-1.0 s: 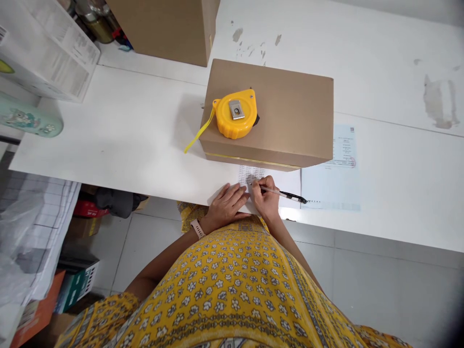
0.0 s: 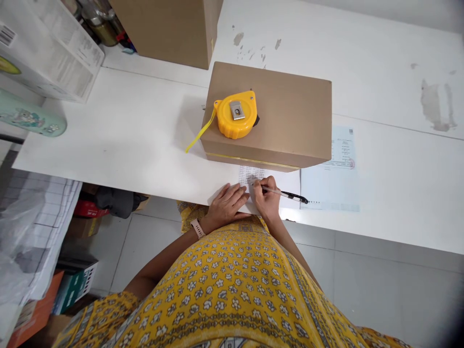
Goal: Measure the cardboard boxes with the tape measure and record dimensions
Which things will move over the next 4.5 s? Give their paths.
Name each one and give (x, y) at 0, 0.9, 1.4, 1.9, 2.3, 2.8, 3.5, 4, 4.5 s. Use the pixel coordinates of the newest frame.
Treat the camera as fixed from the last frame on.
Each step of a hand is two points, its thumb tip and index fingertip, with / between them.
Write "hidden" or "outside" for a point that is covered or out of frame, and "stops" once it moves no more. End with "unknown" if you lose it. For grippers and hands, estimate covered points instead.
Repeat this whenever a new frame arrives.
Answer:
yellow tape measure: (236, 115) (236, 115) (232, 109) (267, 176) (224, 132) (175, 86) (182, 85) (228, 170) (256, 173)
black and clear pen: (285, 193) (298, 200) (292, 191) (306, 204) stops
left hand: (251, 217)/(248, 195) (252, 214)/(248, 196) (244, 134)/(227, 92) (284, 202)/(277, 158) (229, 136)/(218, 102) (167, 69)/(172, 82) (178, 59)/(182, 83) (239, 193)/(229, 167) (283, 177)/(276, 178)
right hand: (256, 181)/(259, 188) (302, 187)/(298, 179) (306, 189)/(304, 175) (307, 195)/(286, 180) (375, 156)/(339, 171) (331, 102)/(325, 126) (322, 106)/(322, 123) (368, 67)/(350, 85) (279, 58)/(294, 64)

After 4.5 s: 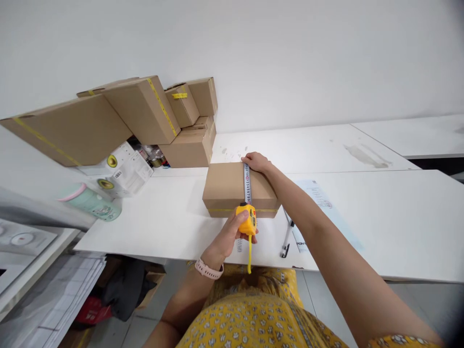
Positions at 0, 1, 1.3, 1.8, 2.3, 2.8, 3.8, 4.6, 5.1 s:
yellow tape measure: (246, 219) (192, 219) (199, 211) (222, 228) (242, 248) (249, 250) (201, 222) (211, 230) (233, 267)
cardboard box with yellow tape: (240, 189) (240, 189) (243, 187) (248, 181) (247, 181) (247, 182) (246, 194) (261, 198) (262, 196)
left hand: (248, 209)/(254, 217) (196, 217)/(191, 207) (200, 206)/(198, 200) (223, 232)/(223, 207) (245, 248)/(247, 230) (256, 255)/(252, 232) (203, 222)/(199, 206) (222, 233)/(215, 211) (240, 288)/(246, 246)
right hand: (241, 159)/(249, 160) (291, 169)/(288, 173) (278, 184)/(277, 174) (279, 160)/(272, 161) (270, 159)/(267, 160) (268, 162)/(253, 157) (271, 185)/(266, 175) (301, 205)/(307, 190) (329, 194)/(315, 176)

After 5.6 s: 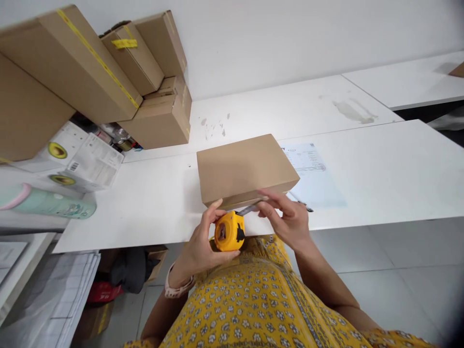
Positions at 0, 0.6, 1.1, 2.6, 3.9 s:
yellow tape measure: (229, 232) (225, 170) (220, 146) (213, 134) (213, 134)
cardboard box with yellow tape: (245, 171) (245, 171) (241, 153) (234, 143) (234, 143)
black and clear pen: (303, 205) (303, 205) (303, 205) (303, 205) (267, 180)
open paper record booklet: (294, 188) (294, 188) (294, 188) (280, 178) (264, 193)
left hand: (235, 249)/(219, 200) (234, 188)/(235, 167) (234, 176)/(231, 146) (232, 187)/(230, 188) (216, 204)/(195, 185)
right hand: (260, 204)/(257, 192) (287, 194)/(279, 190) (284, 191)/(282, 180) (281, 191)/(275, 182) (264, 180)/(263, 177)

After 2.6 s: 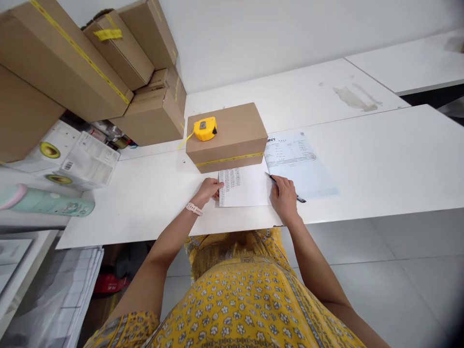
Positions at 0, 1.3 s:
black and clear pen: (286, 188) (254, 175)
open paper record booklet: (268, 172) (253, 187)
left hand: (226, 182)/(225, 183) (211, 200)/(189, 181)
right hand: (276, 185)/(269, 176) (258, 174)/(257, 171)

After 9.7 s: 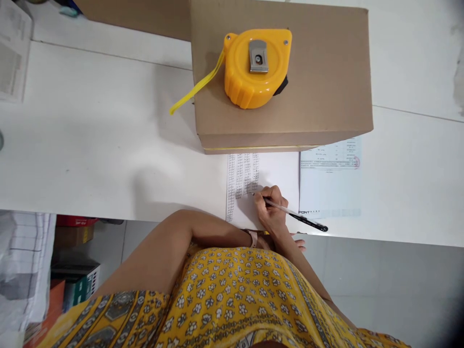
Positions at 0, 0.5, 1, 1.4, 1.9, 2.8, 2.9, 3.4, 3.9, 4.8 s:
yellow tape measure: (255, 68) (255, 68) (255, 68) (255, 68) (244, 61) (174, 103) (188, 155) (295, 230) (88, 82) (143, 76)
black and clear pen: (294, 214) (306, 220) (293, 203) stops
right hand: (256, 193)/(263, 201) (273, 190)/(276, 197) (310, 181)/(309, 160) (303, 176)/(297, 164) (307, 176)/(301, 165) (359, 178)/(361, 158) (392, 189)/(380, 167) (421, 261)/(341, 226) (422, 86)/(395, 109) (367, 89)/(362, 109)

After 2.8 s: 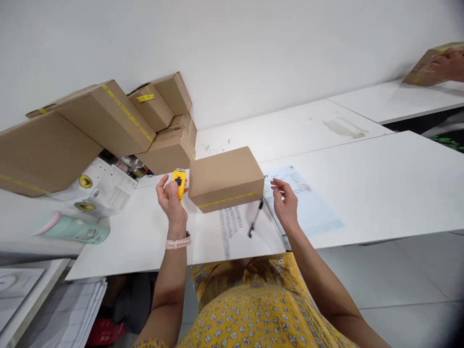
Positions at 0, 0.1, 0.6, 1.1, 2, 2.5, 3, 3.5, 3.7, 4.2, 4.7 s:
yellow tape measure: (179, 183) (180, 190) (219, 207) (162, 185) (174, 182) (177, 202) (238, 212) (245, 219) (245, 218) (185, 226) (179, 202)
left hand: (173, 180)/(168, 176) (173, 182)/(176, 175) (217, 196)/(220, 188) (169, 175)/(170, 180) (180, 171)/(180, 179) (184, 198)/(191, 193) (231, 199)/(244, 203) (235, 203)/(246, 206) (237, 202)/(248, 206) (182, 219)/(181, 214) (174, 197)/(177, 192)
right hand: (275, 189)/(272, 180) (273, 186)/(267, 180) (233, 193)/(241, 202) (254, 155)/(261, 161) (248, 159)/(256, 164) (253, 146)/(257, 151) (220, 150)/(226, 154) (222, 152)/(226, 156) (220, 152)/(226, 155) (268, 161)/(265, 166) (246, 152)/(249, 142)

